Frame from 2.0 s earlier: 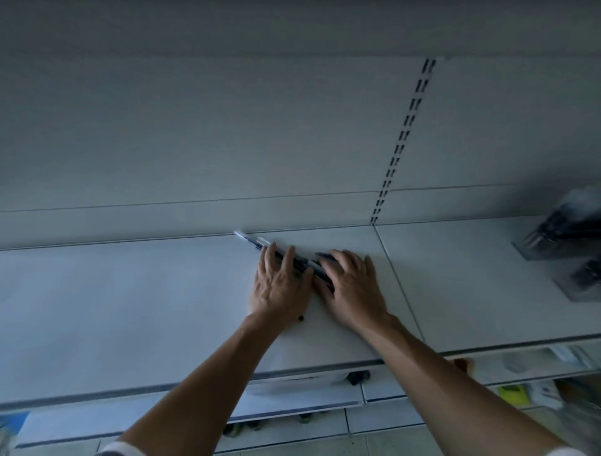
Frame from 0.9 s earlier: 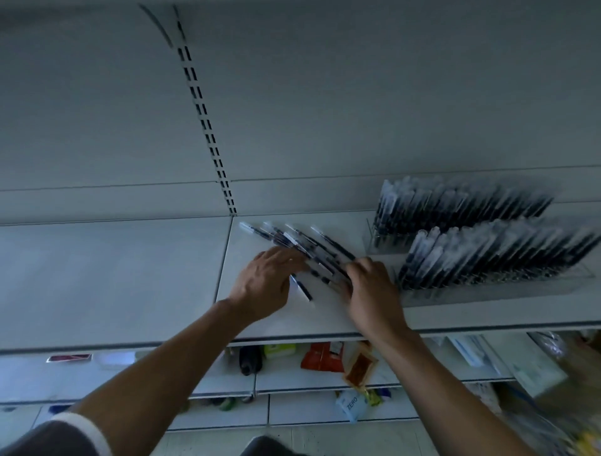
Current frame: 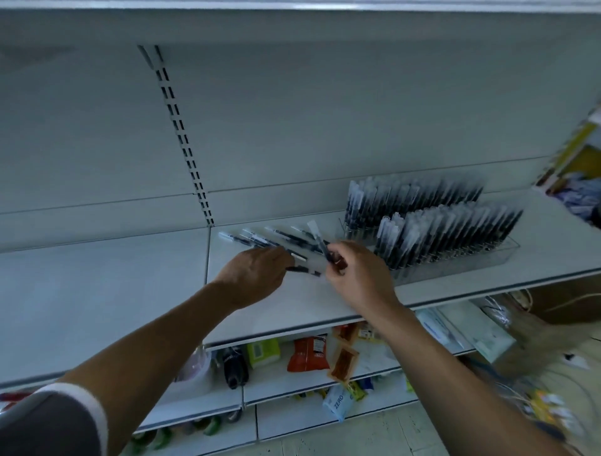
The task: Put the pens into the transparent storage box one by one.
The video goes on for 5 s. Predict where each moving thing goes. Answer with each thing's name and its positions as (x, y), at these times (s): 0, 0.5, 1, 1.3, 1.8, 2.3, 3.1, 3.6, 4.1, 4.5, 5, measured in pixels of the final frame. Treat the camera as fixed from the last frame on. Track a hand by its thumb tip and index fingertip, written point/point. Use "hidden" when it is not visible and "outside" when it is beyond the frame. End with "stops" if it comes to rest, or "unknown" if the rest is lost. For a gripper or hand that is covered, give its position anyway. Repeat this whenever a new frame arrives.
black pen with clear cap: (322, 244) (468, 237) (418, 242) (411, 237) hidden hidden hidden hidden hidden hidden hidden
black pen with clear cap: (325, 281) (363, 286) (364, 260) (353, 252) (447, 275) (467, 239) (455, 223) (423, 232) (425, 235) hidden hidden
left hand: (286, 265)/(292, 261) (361, 297)/(363, 292) (391, 272)/(370, 247) (378, 264)/(351, 239) (446, 295)/(437, 286) (392, 295)/(389, 260) (391, 301)/(389, 269) (392, 301)/(390, 271) (392, 304)/(392, 273) (286, 288)/(281, 262) (258, 259)/(279, 250)
right hand: (326, 262)/(326, 247) (459, 241)/(462, 245) (417, 252)/(420, 250) (410, 245)/(412, 244) (443, 273)/(444, 282) (473, 220)/(472, 212) (436, 237)/(436, 238) (416, 244)/(423, 244) (430, 257)/(431, 246) (330, 279)/(318, 260) (308, 263)/(305, 253)

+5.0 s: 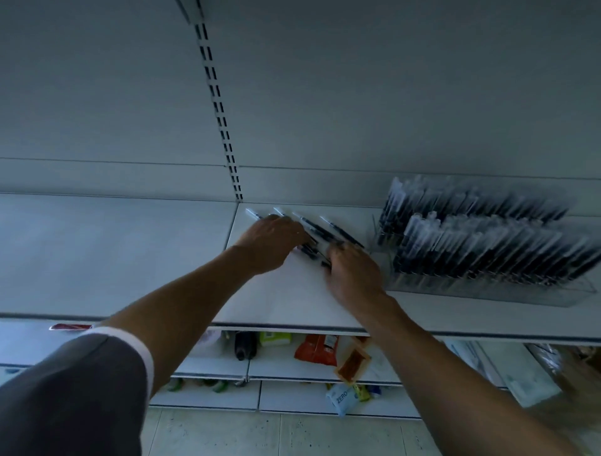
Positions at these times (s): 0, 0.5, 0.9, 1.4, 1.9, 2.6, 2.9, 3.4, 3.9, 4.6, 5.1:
black pen with clear cap: (317, 259) (338, 275) (393, 290) (450, 288) (430, 295) (529, 256) (490, 253) (509, 259) hidden hidden hidden
black pen with clear cap: hidden hidden (322, 239) (348, 226) (365, 258) (470, 279) (476, 295) (494, 307) (574, 262) (500, 253) (512, 261)
black pen with clear cap: hidden hidden hidden hidden hidden (424, 300) (427, 316) (450, 310) (456, 342) (477, 326) (491, 317)
left hand: (278, 246)/(301, 241) (292, 247)/(298, 243) (321, 237)/(329, 229) (345, 236)/(349, 225) (346, 261)/(352, 251) (440, 299)/(439, 319) (447, 313)/(445, 336) (469, 308)/(470, 327) (471, 300)/(485, 306) (454, 311)/(457, 311) (460, 307)/(460, 306)
right hand: (329, 261)/(328, 249) (350, 286)/(350, 281) (402, 320)/(403, 319) (445, 325)/(448, 322) (423, 329)/(426, 322) (506, 264)/(509, 268) (476, 263)/(484, 271) (496, 316)/(499, 291) (542, 271)/(539, 273) (486, 265)/(494, 272) (562, 298)/(533, 303)

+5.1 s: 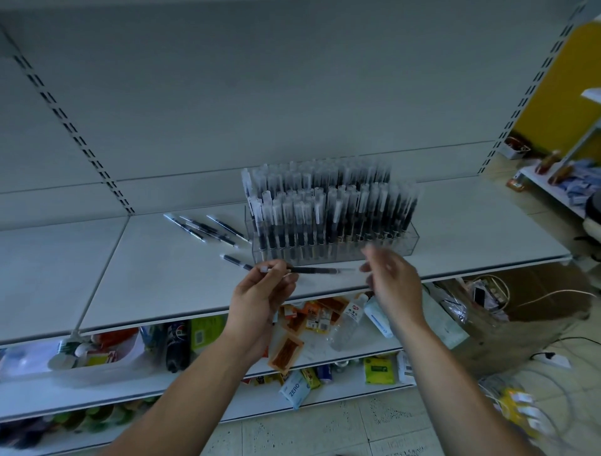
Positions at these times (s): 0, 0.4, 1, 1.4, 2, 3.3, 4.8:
black pen with clear cap: (310, 270) (357, 254) (346, 211) (344, 224) hidden hidden hidden
black pen with clear cap: (240, 263) (240, 263) (240, 263) (240, 263) (236, 262) (246, 295) (354, 219)
black pen with clear cap: (208, 230) (208, 230) (208, 230) (208, 230) (208, 230) (209, 228) (329, 259)
black pen with clear cap: (187, 228) (187, 228) (187, 228) (187, 228) (187, 228) hidden (302, 291)
left hand: (283, 266)/(285, 265) (327, 262)/(328, 265) (316, 289)/(313, 254) (312, 288)/(314, 258) (194, 256)/(205, 232) (188, 240)/(191, 234) (314, 286)/(323, 284)
right hand: (369, 244)/(359, 254) (374, 245)/(374, 247) (337, 215)/(352, 222) (337, 232)/(348, 234) (225, 290)/(219, 265) (236, 288)/(222, 284) (357, 241)/(362, 230)

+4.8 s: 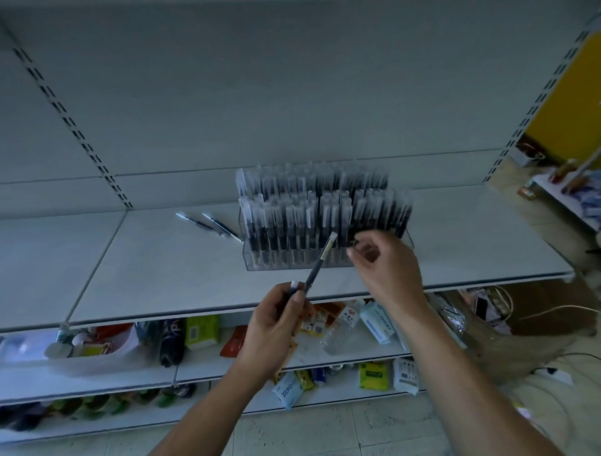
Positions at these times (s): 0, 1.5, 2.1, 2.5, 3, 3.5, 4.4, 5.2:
black pen with clear cap: (317, 266) (355, 228) hidden hidden hidden hidden hidden hidden
black pen with clear cap: (289, 297) (319, 290) (363, 274) (401, 217) (369, 221) (368, 229) hidden hidden
black pen with clear cap: (223, 228) (223, 228) (223, 228) (223, 228) (223, 228) (223, 228) (212, 222) (205, 259)
black pen with clear cap: (200, 224) (200, 224) (200, 224) (200, 224) (200, 224) (200, 224) (202, 224) (175, 247)
left hand: (300, 293)/(309, 292) (294, 275)/(299, 271) (335, 277)/(338, 277) (335, 290)/(328, 245) (333, 296)/(330, 257) (329, 297)/(331, 262) (186, 234)/(201, 211) (150, 252)/(161, 244)
right hand: (348, 249)/(354, 237) (352, 238)/(359, 240) (368, 271)/(367, 270) (394, 220)/(392, 221) (362, 230)/(374, 241) (361, 238)/(370, 243) (204, 253)/(210, 222) (200, 279)/(204, 266)

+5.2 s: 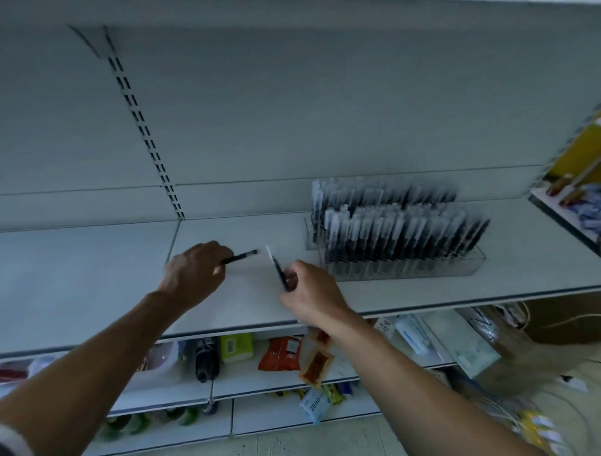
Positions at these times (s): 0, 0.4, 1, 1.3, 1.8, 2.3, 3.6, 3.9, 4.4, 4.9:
black pen with clear cap: (279, 270) (424, 287) (476, 229) (443, 234) hidden hidden hidden hidden hidden hidden
black pen with clear cap: (237, 258) (393, 282) (459, 291) (456, 293) (487, 282) (504, 230) (509, 257) (501, 230) (470, 234) (471, 231)
left hand: (221, 262)/(231, 254) (381, 304)/(392, 291) (455, 300)/(457, 291) (452, 302)/(452, 291) (470, 299)/(475, 287) (428, 295)/(422, 261) (422, 302)/(423, 269) (423, 303)/(422, 272) (424, 304)/(423, 275) (423, 305)/(424, 282)
right hand: (283, 290)/(283, 277) (418, 313)/(425, 311) (483, 235)/(481, 239) (452, 244)/(456, 247) (479, 293)/(478, 289) (504, 225)/(500, 230) (496, 273)/(487, 246) (482, 235)/(477, 245) (456, 247)/(471, 255) (458, 245)/(465, 246)

